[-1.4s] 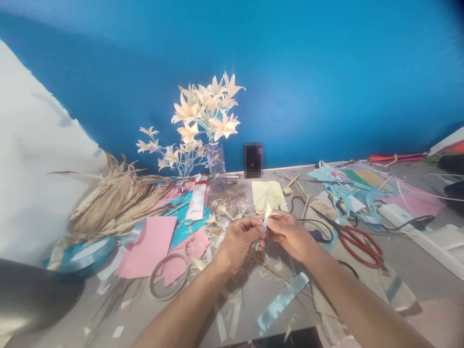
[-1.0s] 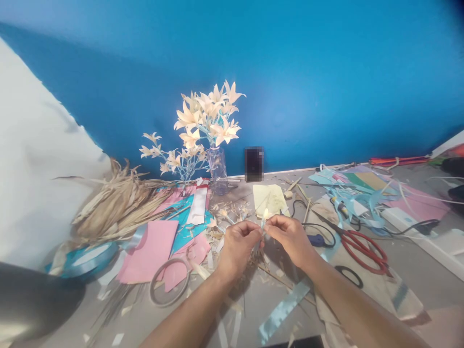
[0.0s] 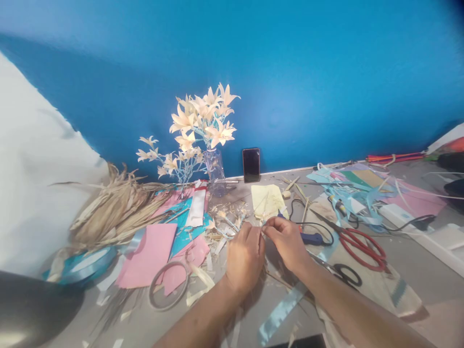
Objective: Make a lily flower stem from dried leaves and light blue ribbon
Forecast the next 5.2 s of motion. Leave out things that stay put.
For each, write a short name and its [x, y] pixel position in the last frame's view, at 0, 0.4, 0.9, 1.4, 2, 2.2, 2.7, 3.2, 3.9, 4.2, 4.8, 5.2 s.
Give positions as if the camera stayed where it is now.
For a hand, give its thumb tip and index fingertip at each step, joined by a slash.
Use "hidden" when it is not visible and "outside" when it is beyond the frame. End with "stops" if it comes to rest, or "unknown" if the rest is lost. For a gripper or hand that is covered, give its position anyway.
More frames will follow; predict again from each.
small dried-leaf lily with light blue ribbon-wrapped stem: [262, 228] [262, 227] [260, 226] [249, 218] [248, 216] [250, 217] [253, 220] stops
dark blue hot glue gun: [307, 237] [307, 237] [307, 237] [289, 232] [291, 243] [289, 242] [290, 239] [289, 239] [287, 240] [291, 244] [291, 244] [291, 222]
left hand: [257, 236]/[263, 243] [257, 236]/[263, 240] [259, 230]/[256, 232] [251, 223]/[247, 226] [250, 222]/[246, 225] [253, 224]/[249, 226] [255, 226]/[250, 227] stops
right hand: [265, 229]/[267, 235] [265, 229]/[265, 233] [268, 233]/[270, 241] [306, 239]/[295, 230] [290, 248]/[286, 241] [282, 252]/[290, 251] [282, 247]/[294, 247] [283, 248]/[297, 251] [281, 249]/[292, 250] [285, 251]/[291, 251] [296, 237]/[295, 240] [300, 228]/[301, 222]

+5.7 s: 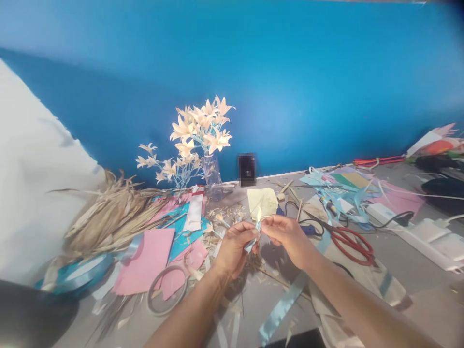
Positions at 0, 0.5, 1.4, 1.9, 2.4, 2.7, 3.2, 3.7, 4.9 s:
small dried-leaf lily with light blue ribbon-wrapped stem: [257, 226] [257, 226] [255, 222] [260, 224] [259, 223] [258, 226] [253, 224] [247, 222] [255, 218]
left hand: [259, 232]/[256, 235] [257, 233]/[254, 238] [250, 236]/[256, 231] [258, 233]/[264, 229] [256, 226]/[259, 229] [258, 230]/[257, 235] [255, 230]/[252, 233] [250, 232]/[249, 235] [251, 222]/[250, 229]
right hand: [261, 227]/[264, 233] [261, 230]/[265, 237] [257, 223]/[257, 229] [263, 224]/[265, 232] [263, 225]/[266, 233] [261, 226]/[263, 234] [271, 225]/[272, 239] [255, 222]/[256, 228] [256, 213]/[261, 222]

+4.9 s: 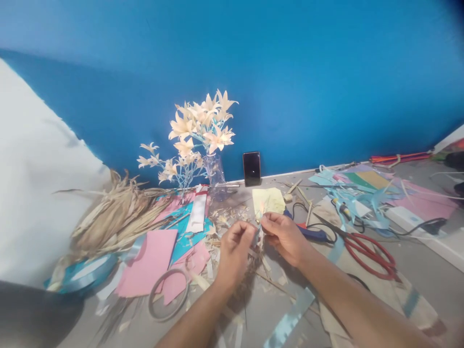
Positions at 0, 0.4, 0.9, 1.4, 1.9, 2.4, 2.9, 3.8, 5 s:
small dried-leaf lily with light blue ribbon-wrapped stem: [260, 223] [259, 228] [261, 230] [261, 231] [253, 222] [254, 222] [253, 222] [245, 221] [259, 223]
left hand: [255, 228]/[254, 234] [261, 234]/[260, 241] [261, 240]/[263, 234] [261, 242]/[266, 247] [254, 228]/[255, 232] [254, 227]/[255, 234] [253, 228]/[254, 231] [250, 231]/[250, 233] [257, 230]/[260, 239]
right hand: [260, 218]/[267, 227] [257, 223]/[263, 232] [262, 221]/[268, 230] [262, 223]/[268, 232] [266, 215]/[259, 223] [257, 226]/[260, 233] [269, 215]/[281, 233] [262, 226]/[267, 238] [257, 228]/[262, 237]

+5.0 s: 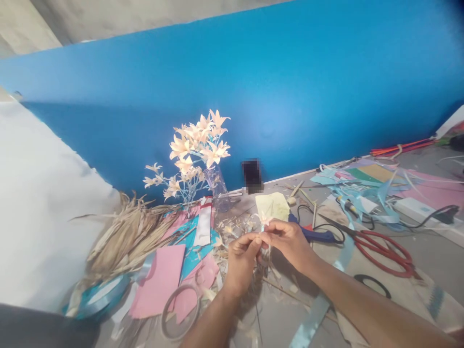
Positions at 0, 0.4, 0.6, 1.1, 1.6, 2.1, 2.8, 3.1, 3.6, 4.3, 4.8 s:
small dried-leaf lily with light blue ribbon-wrapped stem: [262, 229] [263, 232] [262, 231] [255, 230] [258, 234] [257, 232] [256, 232] [255, 235] [253, 235] [252, 236] [252, 240]
left hand: [261, 237]/[266, 246] [263, 240]/[266, 249] [264, 241]/[265, 250] [256, 240]/[257, 247] [256, 247]/[258, 252] [254, 246]/[255, 254] [257, 235]/[257, 241] [259, 237]/[255, 242] [257, 237]/[254, 240] [254, 236]/[252, 241] [254, 237]/[251, 244]
right hand: [260, 234]/[267, 243] [261, 232]/[266, 238] [260, 232]/[265, 239] [259, 236]/[267, 243] [262, 241]/[267, 248] [260, 238]/[263, 242] [263, 242]/[265, 248] stops

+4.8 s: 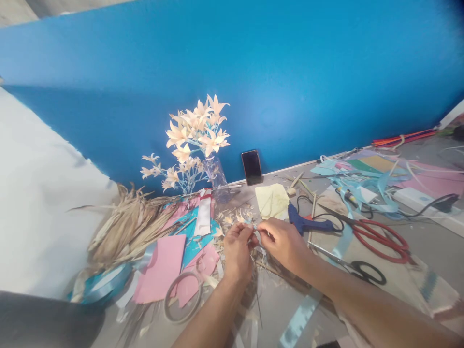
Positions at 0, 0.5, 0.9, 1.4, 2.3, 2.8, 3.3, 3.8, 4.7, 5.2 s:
small dried-leaf lily with light blue ribbon-wrapped stem: [252, 229] [251, 223] [250, 225] [254, 223] [251, 223] [253, 223] [243, 219] stops
dark blue hot glue gun: [303, 222] [303, 222] [303, 222] [303, 222] [303, 222] [303, 222] [296, 221] [297, 210] [286, 245] [291, 245]
left hand: [253, 227]/[250, 233] [256, 225]/[252, 227] [253, 223]/[248, 232] [259, 227]/[256, 225] [255, 223]/[254, 234] [260, 224]/[259, 231] [251, 220]/[246, 225] [247, 218]/[243, 225] [251, 220]/[246, 227] [248, 218]/[245, 226]
right hand: [265, 231]/[259, 236] [264, 231]/[260, 231] [262, 233]/[257, 234] [266, 226]/[265, 230] [261, 217]/[266, 230] [262, 233]/[265, 237] [306, 220]/[304, 217] [309, 218]/[297, 208] [292, 257]/[287, 259] [296, 257]/[292, 259]

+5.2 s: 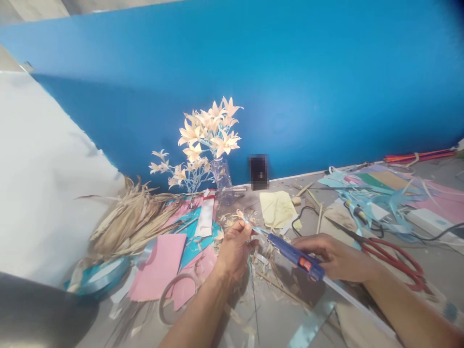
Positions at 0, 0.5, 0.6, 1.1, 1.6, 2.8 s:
small dried-leaf lily with light blue ribbon-wrapped stem: [246, 222] [249, 223] [250, 224] [252, 226] [250, 234] [254, 231]
dark blue hot glue gun: [297, 257] [300, 238] [299, 238] [309, 244] stops
left hand: [253, 224]/[249, 231] [254, 226]/[250, 233] [256, 227]/[251, 233] [258, 229]/[252, 235] [256, 234]/[249, 241] [258, 235]/[258, 235]
right hand: [302, 271]/[297, 272] [315, 240]/[304, 234] [306, 232]/[298, 227] [272, 236]/[273, 242] [269, 249]/[270, 259] [263, 233]/[256, 264]

